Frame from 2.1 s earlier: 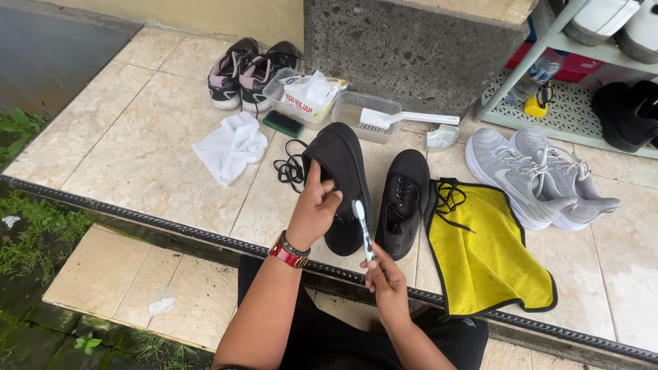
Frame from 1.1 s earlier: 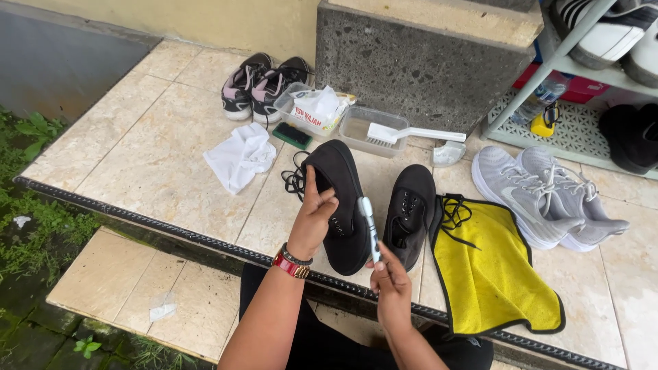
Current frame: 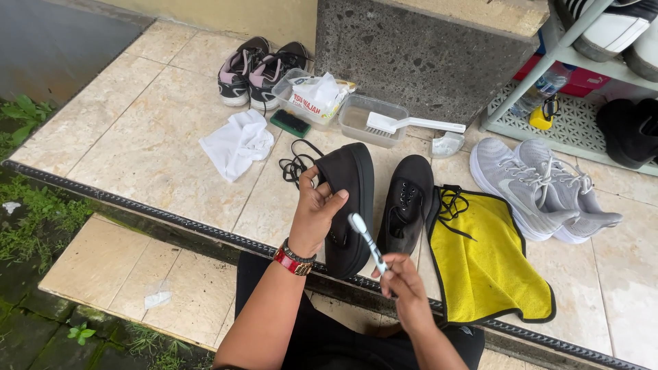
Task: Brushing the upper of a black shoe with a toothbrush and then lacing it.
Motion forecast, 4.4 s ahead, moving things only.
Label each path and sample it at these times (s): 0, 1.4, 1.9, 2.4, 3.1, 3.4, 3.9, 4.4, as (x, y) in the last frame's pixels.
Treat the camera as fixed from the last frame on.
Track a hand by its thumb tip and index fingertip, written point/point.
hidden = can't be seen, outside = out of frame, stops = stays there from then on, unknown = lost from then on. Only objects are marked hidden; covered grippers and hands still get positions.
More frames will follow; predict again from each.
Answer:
black canvas shoe: (350, 206) (376, 209) (344, 226) (342, 230) (349, 225) (349, 222) (352, 223) (350, 228)
light blue and white toothbrush: (368, 243) (448, 226) (377, 244) (363, 245) (373, 236) (385, 226) (375, 241) (379, 227)
left hand: (344, 193)/(324, 168) (364, 197)/(381, 177) (341, 204)/(354, 192) (349, 213)/(354, 196) (347, 206)/(358, 195) (341, 204)/(353, 190) (347, 206)/(358, 192) (321, 206)/(351, 194)
right hand: (385, 274)/(380, 262) (443, 254)/(440, 244) (388, 249)/(380, 246) (369, 244)/(368, 241) (382, 238)/(384, 234) (395, 232)/(396, 230) (384, 243)/(385, 241) (386, 231)/(389, 226)

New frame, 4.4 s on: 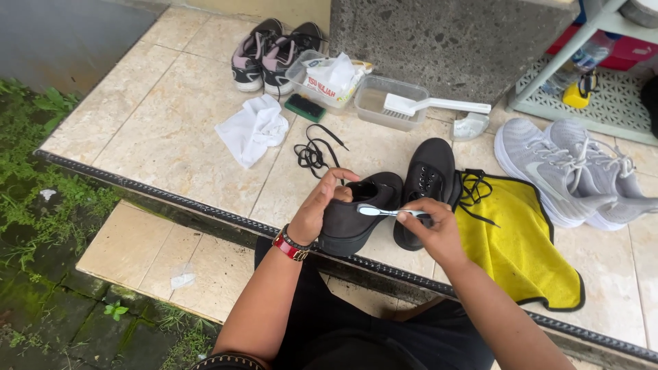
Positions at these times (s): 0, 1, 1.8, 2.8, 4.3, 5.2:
black canvas shoe: (360, 214) (363, 222) (360, 218) (368, 194) (360, 188) (347, 186)
light blue and white toothbrush: (391, 213) (400, 216) (411, 215) (391, 228) (362, 213) (350, 246)
left hand: (330, 191)/(361, 180) (324, 210)/(381, 179) (327, 203)/(364, 176) (376, 232)/(371, 211) (342, 224)/(345, 211) (320, 214)/(324, 203)
right hand: (398, 217)/(401, 212) (410, 223)/(412, 219) (419, 226)/(420, 222) (388, 250)/(395, 228) (370, 242)/(367, 215) (372, 274)/(357, 246)

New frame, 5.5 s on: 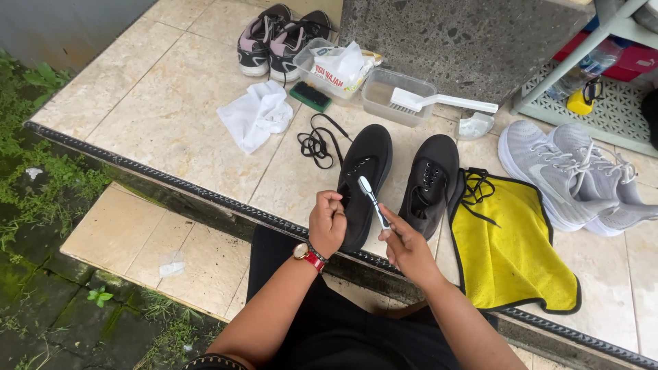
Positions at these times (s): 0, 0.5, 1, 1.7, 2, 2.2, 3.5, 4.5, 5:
light blue and white toothbrush: (375, 205) (383, 231) (403, 208) (385, 188) (377, 194) (394, 175) (437, 158) (433, 169) (433, 169)
left hand: (335, 212)/(339, 198) (356, 217)/(356, 202) (350, 202)/(349, 181) (355, 190)/(359, 199) (357, 189)/(359, 197) (357, 190)/(358, 198) (353, 195)/(358, 193) (356, 190)/(355, 185) (356, 189)/(355, 183)
right hand: (385, 231)/(381, 205) (389, 263)/(388, 235) (405, 227)/(407, 204) (403, 208)/(390, 187) (400, 213)/(384, 191) (408, 199)/(397, 175) (433, 180)/(436, 158) (370, 201)/(385, 189) (377, 193)/(379, 180)

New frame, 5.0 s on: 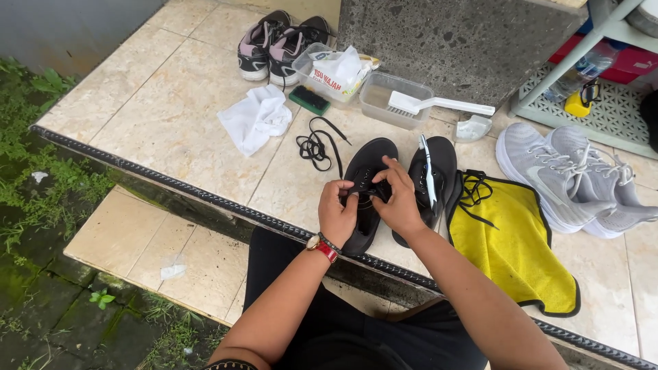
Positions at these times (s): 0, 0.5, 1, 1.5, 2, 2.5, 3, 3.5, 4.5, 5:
black shoelace: (315, 147) (315, 147) (313, 145) (314, 141) (307, 137) (305, 136) (314, 149) (314, 153) (343, 148) (344, 147)
left hand: (352, 192)/(351, 185) (353, 191)/(353, 183) (321, 175)/(321, 166) (339, 168)/(342, 164) (336, 138)/(339, 140) (337, 141)/(339, 138) (374, 131)/(376, 128) (395, 142)/(401, 140) (373, 189)/(371, 175) (372, 182)/(372, 178)
right hand: (373, 195)/(375, 183) (371, 191)/(378, 185) (382, 193)/(382, 185) (383, 195)/(381, 186) (380, 194)/(380, 184) (379, 192)/(379, 181) (388, 176)/(386, 169) (406, 142)/(401, 144) (393, 168)/(399, 158) (393, 168)/(398, 161)

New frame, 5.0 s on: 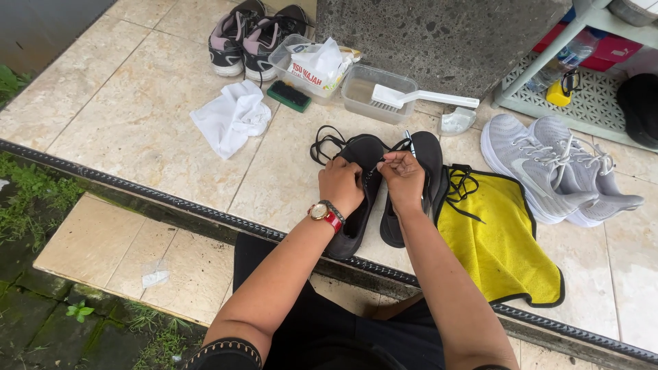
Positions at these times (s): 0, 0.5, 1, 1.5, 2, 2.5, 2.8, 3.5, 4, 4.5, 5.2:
left hand: (359, 179)/(358, 175) (362, 180)/(361, 174) (362, 180)/(361, 175) (356, 180)/(353, 181) (337, 162)/(350, 146) (352, 181)/(361, 164) (343, 183)/(346, 160) (350, 159)/(364, 153) (353, 160)/(358, 146) (353, 162)/(359, 143) (349, 185)/(360, 154)
right hand: (379, 164)/(385, 157) (377, 166)/(382, 158) (378, 169)/(374, 163) (364, 179)/(363, 173) (364, 177)/(365, 176) (363, 182)/(362, 174) (361, 177)/(361, 177) (362, 180)/(360, 174) stops

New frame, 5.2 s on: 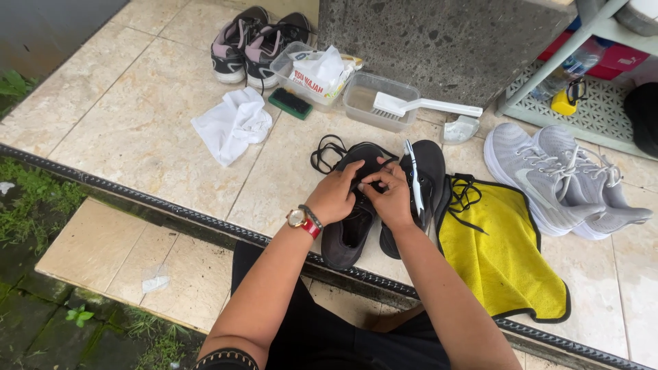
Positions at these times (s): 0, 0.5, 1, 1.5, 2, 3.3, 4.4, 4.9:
left hand: (348, 194)/(360, 163) (336, 184)/(338, 152) (338, 187)/(337, 152) (355, 187)/(361, 178) (355, 190)/(361, 180) (358, 202)/(355, 193) (361, 182)/(358, 183) (365, 182)/(363, 181)
right hand: (360, 184)/(362, 180) (356, 190)/(361, 185) (356, 184)/(360, 185) (364, 193)/(364, 187) (374, 205)/(378, 183) (377, 204)/(379, 191) (377, 204)/(381, 190) (369, 196)/(380, 187)

